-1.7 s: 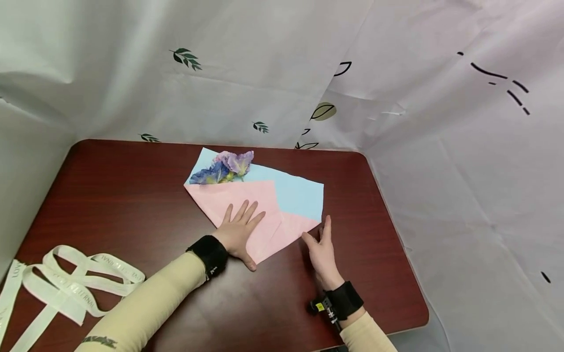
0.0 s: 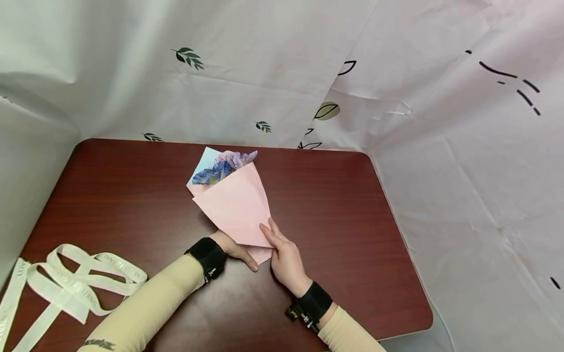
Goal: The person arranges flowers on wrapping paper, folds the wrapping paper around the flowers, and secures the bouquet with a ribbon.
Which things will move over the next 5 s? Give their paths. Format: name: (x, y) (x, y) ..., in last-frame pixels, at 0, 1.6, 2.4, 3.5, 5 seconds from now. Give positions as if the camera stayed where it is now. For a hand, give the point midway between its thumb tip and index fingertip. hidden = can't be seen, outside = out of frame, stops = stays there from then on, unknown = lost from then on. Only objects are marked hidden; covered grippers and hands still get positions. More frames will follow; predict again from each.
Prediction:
left hand: (262, 251) (248, 241) unknown
right hand: (270, 237) (259, 244) (255, 250) (265, 217) (278, 196)

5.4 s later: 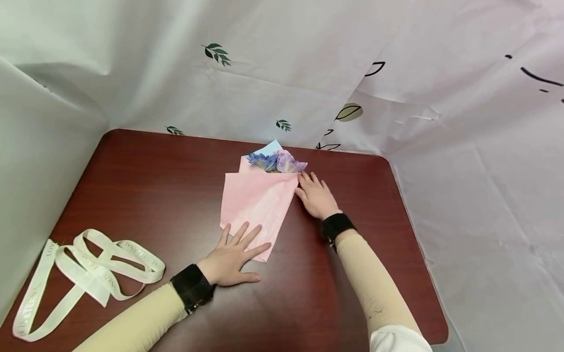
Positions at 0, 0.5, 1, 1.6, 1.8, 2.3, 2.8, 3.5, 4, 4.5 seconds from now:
left hand: (266, 264) (264, 259) (258, 284) (263, 272) (268, 256) (262, 277) stops
right hand: (296, 184) (264, 230) unknown

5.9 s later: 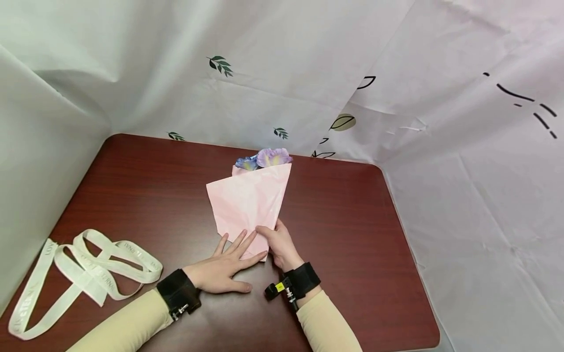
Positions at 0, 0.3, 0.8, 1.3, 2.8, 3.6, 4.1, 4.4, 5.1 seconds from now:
flower bouquet in pink wrapping paper: (254, 200) (255, 203) (263, 202) (273, 203) (375, 213) stops
right hand: (258, 223) (257, 223) (269, 224) (283, 225) (388, 237) (401, 228) (404, 226) (409, 219) (331, 204)

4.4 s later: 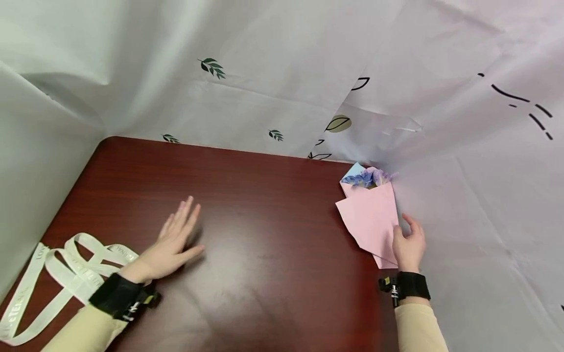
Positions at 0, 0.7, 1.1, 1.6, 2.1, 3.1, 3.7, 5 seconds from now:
white printed ribbon: (85, 273) (85, 273) (92, 273) (96, 265) (98, 265) (101, 259) (110, 256) (223, 241)
left hand: (198, 229) (113, 257) (101, 256) (103, 252) (100, 256) (99, 256) (112, 249) (224, 219)
right hand: (404, 221) (325, 206) (290, 217) (287, 227) (289, 228) (294, 231) (291, 232) (258, 222)

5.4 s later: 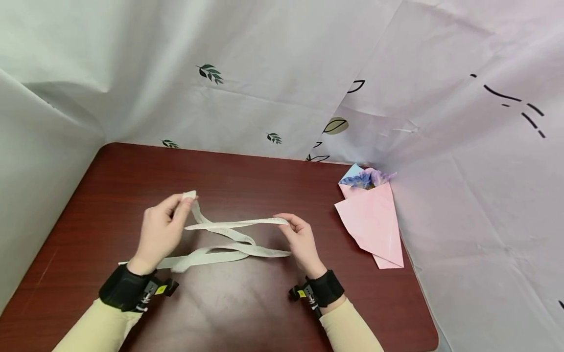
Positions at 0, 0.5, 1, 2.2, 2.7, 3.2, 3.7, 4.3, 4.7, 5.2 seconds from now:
white printed ribbon: (224, 238) (218, 217) (218, 215) (210, 221) (213, 248) (214, 249) (216, 241) stops
left hand: (190, 200) (147, 194) (136, 215) (70, 216) (87, 243) (148, 241) (175, 241) (169, 230) (169, 229) (174, 229)
right hand: (276, 221) (297, 219) (331, 220) (370, 235) (365, 250) (315, 240) (290, 246) (398, 225) (396, 241) (395, 239)

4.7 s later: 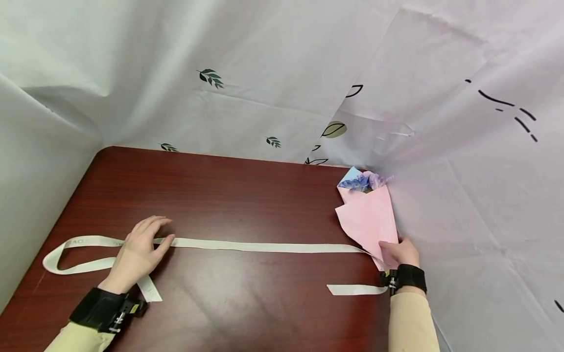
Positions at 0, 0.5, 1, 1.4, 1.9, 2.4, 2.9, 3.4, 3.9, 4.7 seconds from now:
flower bouquet in pink wrapping paper: (370, 216) (370, 215) (373, 210) (370, 207) (348, 202) (317, 197) (281, 197) (273, 197) stops
left hand: (169, 232) (173, 232) (178, 232) (186, 233) (186, 233) (211, 232) (266, 228) (270, 211) (261, 199) (248, 201)
right hand: (395, 243) (394, 241) (388, 235) (379, 232) (347, 226) (306, 219) (271, 219) (262, 222) stops

